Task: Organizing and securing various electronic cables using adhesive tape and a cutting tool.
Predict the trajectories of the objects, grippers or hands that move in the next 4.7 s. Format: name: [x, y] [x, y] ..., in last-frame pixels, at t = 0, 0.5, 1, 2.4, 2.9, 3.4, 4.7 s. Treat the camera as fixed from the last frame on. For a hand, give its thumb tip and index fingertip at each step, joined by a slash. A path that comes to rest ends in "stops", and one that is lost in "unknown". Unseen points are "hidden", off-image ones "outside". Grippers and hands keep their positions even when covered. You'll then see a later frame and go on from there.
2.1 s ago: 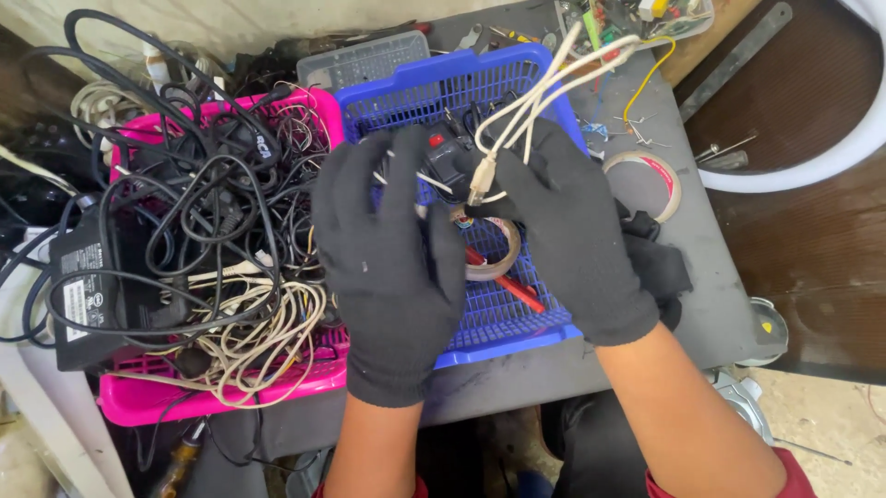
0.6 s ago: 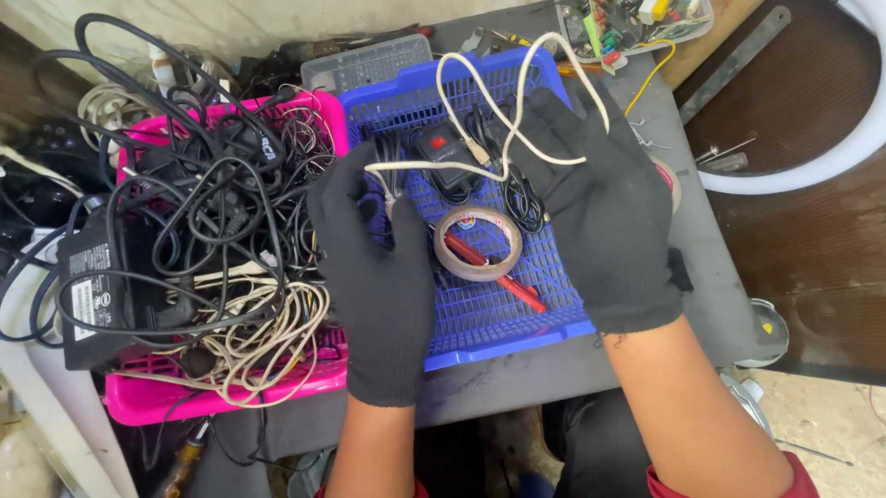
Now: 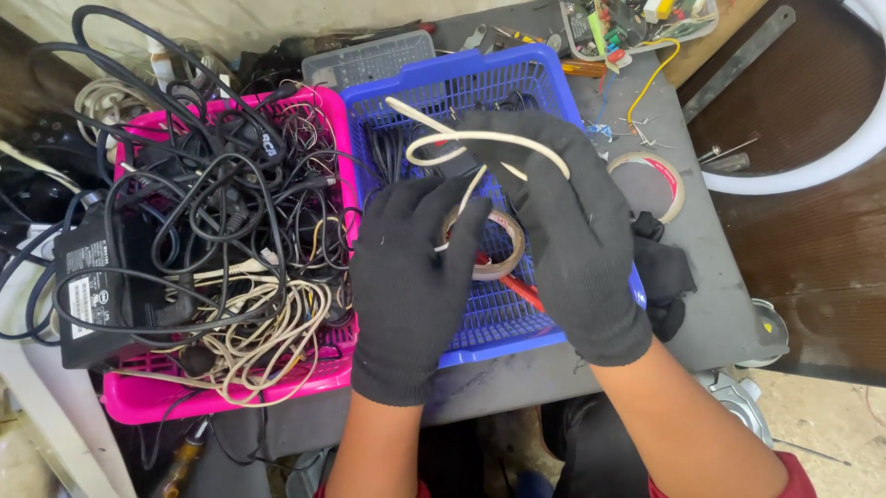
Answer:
white USB cable: [471, 144] [476, 122] [462, 107] [455, 134] [445, 150] [449, 146] [443, 154]
black cloth: [662, 274] [662, 274] [662, 274] [662, 274] [657, 270] [654, 267] [600, 205]
left hand: [477, 206]/[472, 188] [331, 197]/[371, 199] [424, 189]/[428, 170] [436, 181]/[433, 156] [421, 191]/[432, 198] [424, 191]/[432, 197] [396, 183]/[424, 191]
right hand: [539, 157]/[499, 123] [558, 143]/[576, 91] [503, 151]/[464, 141] [458, 224]/[455, 231] [560, 195]/[528, 177] [627, 235]/[600, 202] [612, 186]/[593, 153]

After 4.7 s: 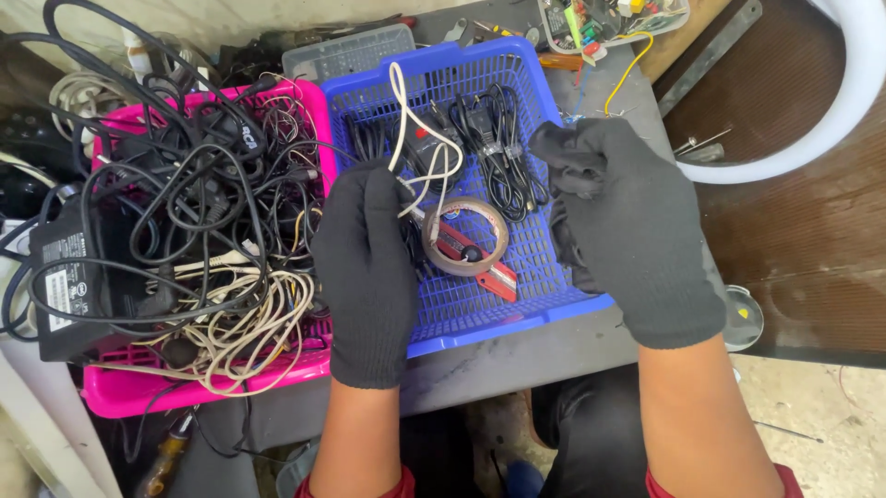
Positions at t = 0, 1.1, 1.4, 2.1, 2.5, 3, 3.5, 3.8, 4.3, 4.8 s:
white USB cable: [421, 152] [405, 194] [425, 180] [413, 185] [424, 175] [409, 173] [408, 163] [425, 177] [418, 183] [432, 182]
black cloth: [574, 201] [466, 200] [503, 168] [455, 206] [468, 198] [446, 203] [471, 185] [464, 169] [467, 188] [510, 163]
left hand: [374, 181]/[403, 189] [348, 192]/[380, 197] [382, 182]/[374, 161] [411, 196]/[422, 174] [411, 178]/[410, 137] [409, 188]/[410, 174] [378, 175]/[338, 128] [418, 193]/[418, 163] [389, 193]/[396, 187] [373, 183]/[372, 151]
right hand: [590, 182]/[570, 150] [459, 206]/[444, 158] [508, 167]/[495, 116] [441, 207]/[431, 159] [461, 197]/[448, 146] [437, 203]/[434, 153] [470, 181]/[455, 135] [483, 188]/[445, 149] [454, 189]/[455, 155] [498, 163]/[496, 132]

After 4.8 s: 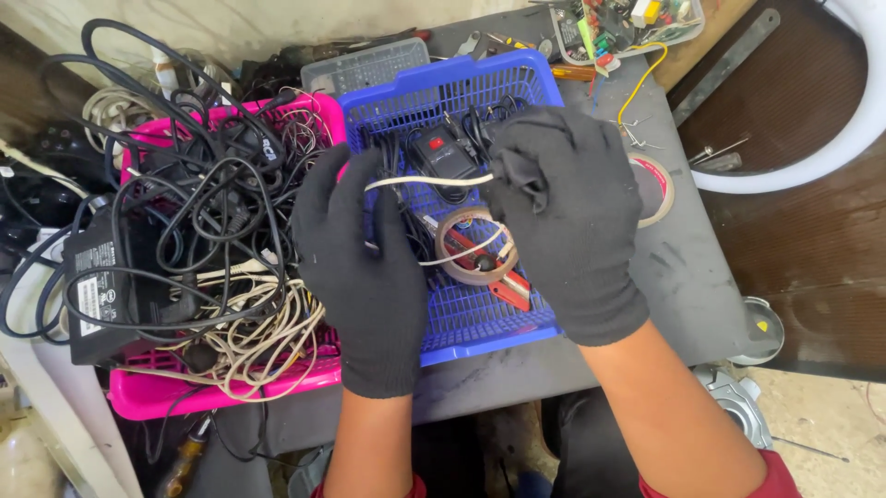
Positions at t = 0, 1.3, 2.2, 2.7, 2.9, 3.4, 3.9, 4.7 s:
white USB cable: [440, 194] [444, 203] [445, 203] [445, 202] [445, 215] [448, 199] stops
black cloth: [515, 177] [474, 189] [480, 200] [489, 191] [466, 197] [495, 189] [495, 184] [487, 196]
left hand: [382, 195]/[382, 164] [445, 214]/[443, 181] [425, 200]/[427, 182] [417, 196]/[419, 200] [428, 204]/[427, 192] [424, 196]/[422, 196] [440, 197]/[439, 195] [417, 233]/[439, 166]
right hand: [506, 174]/[503, 145] [479, 199]/[461, 182] [471, 192]/[462, 164] [498, 196]/[477, 158] [464, 202]/[445, 170] [514, 200]/[480, 152] [515, 183]/[483, 147] [499, 201]/[461, 155]

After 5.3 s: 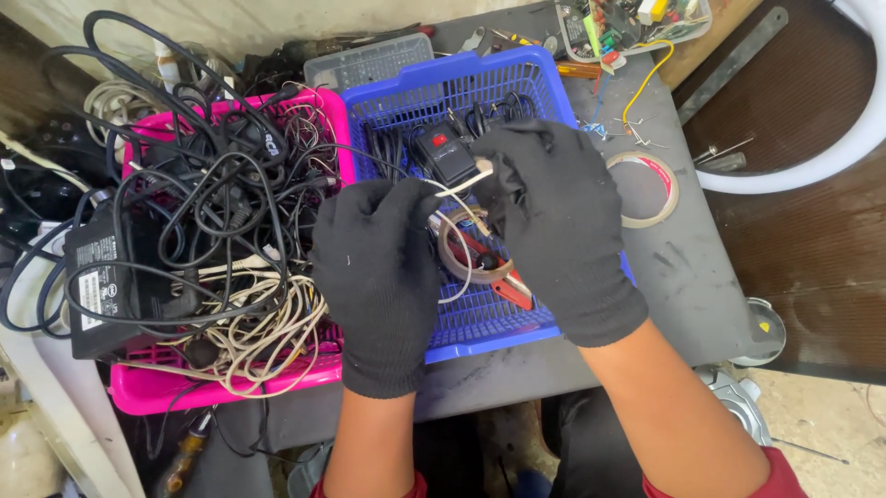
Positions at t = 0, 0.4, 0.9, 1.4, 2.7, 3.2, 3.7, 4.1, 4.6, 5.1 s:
white USB cable: [454, 199] [456, 226] [452, 228] [453, 201] [454, 196] [441, 209] [434, 179] [454, 183] [448, 196] [434, 196]
black cloth: [501, 187] [470, 199] [466, 200] [498, 186] [498, 214] [475, 226] [470, 237] [469, 212] [550, 196] [472, 259]
left hand: [429, 198]/[428, 190] [442, 198]/[438, 186] [440, 199]/[439, 186] [424, 193]/[422, 197] [433, 199]/[428, 178] [404, 193]/[388, 192] [444, 191]/[423, 180] [435, 196]/[437, 188] [340, 196]/[352, 187] [380, 201]/[394, 191]
right hand: [517, 189]/[479, 143] [479, 206]/[443, 162] [475, 208]/[438, 163] [513, 190]/[478, 150] [512, 190]/[484, 160] [485, 218]/[459, 193] [464, 227]/[455, 180] [460, 212]/[453, 161] [570, 118]/[555, 98] [472, 225]/[447, 187]

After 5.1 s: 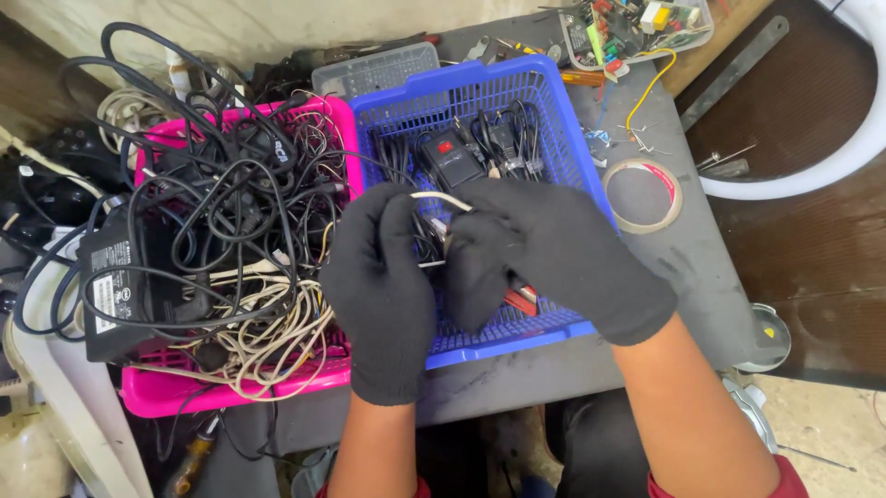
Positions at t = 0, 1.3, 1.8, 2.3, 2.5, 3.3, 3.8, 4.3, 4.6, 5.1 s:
white USB cable: [440, 201] [475, 215] [466, 196] [487, 259] [495, 284] [497, 201] [469, 260] [480, 190] [441, 211] [443, 220]
black cloth: [478, 263] [498, 204] [531, 242] [440, 206] [468, 235] [607, 151] [516, 198] [537, 155] [486, 228] [471, 220]
left hand: [388, 206]/[401, 196] [457, 211]/[461, 209] [409, 197]/[409, 201] [428, 222]/[424, 199] [430, 205]/[425, 205] [417, 202]/[423, 203] [450, 207]/[454, 223] [443, 209]/[450, 225] [416, 213]/[425, 219] [434, 216]/[442, 223]
right hand: [478, 229]/[453, 192] [492, 200]/[460, 164] [510, 196]/[500, 174] [425, 241]/[411, 158] [447, 247]/[441, 197] [627, 119]/[621, 74] [509, 205]/[500, 185] [535, 161]/[512, 134] [475, 220]/[483, 229] [454, 227]/[455, 217]

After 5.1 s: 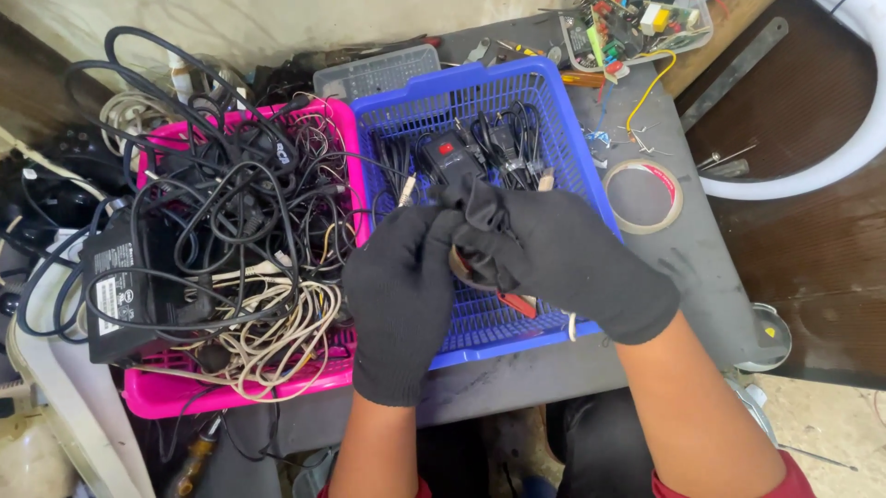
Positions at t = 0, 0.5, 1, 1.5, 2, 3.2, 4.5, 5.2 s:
white USB cable: [450, 221] [496, 214] [523, 261] [635, 275] [519, 210] [566, 214] [610, 203] [577, 199]
black cloth: [478, 221] [546, 176] [512, 168] [459, 200] [548, 160] [492, 171] [497, 179] [486, 184]
left hand: [442, 217]/[449, 224] [468, 216]/[465, 215] [478, 220]/[469, 230] [480, 241]/[472, 250] [469, 222]/[471, 223] [453, 206]/[465, 196] [462, 201]/[453, 188] [471, 227]/[460, 225]
right hand: [462, 228]/[462, 218] [558, 185]/[546, 151] [506, 175]/[532, 216] [469, 218]/[498, 233] [552, 153]/[581, 200] [488, 186]/[496, 196] [474, 162]/[469, 161] [512, 145]/[512, 122]

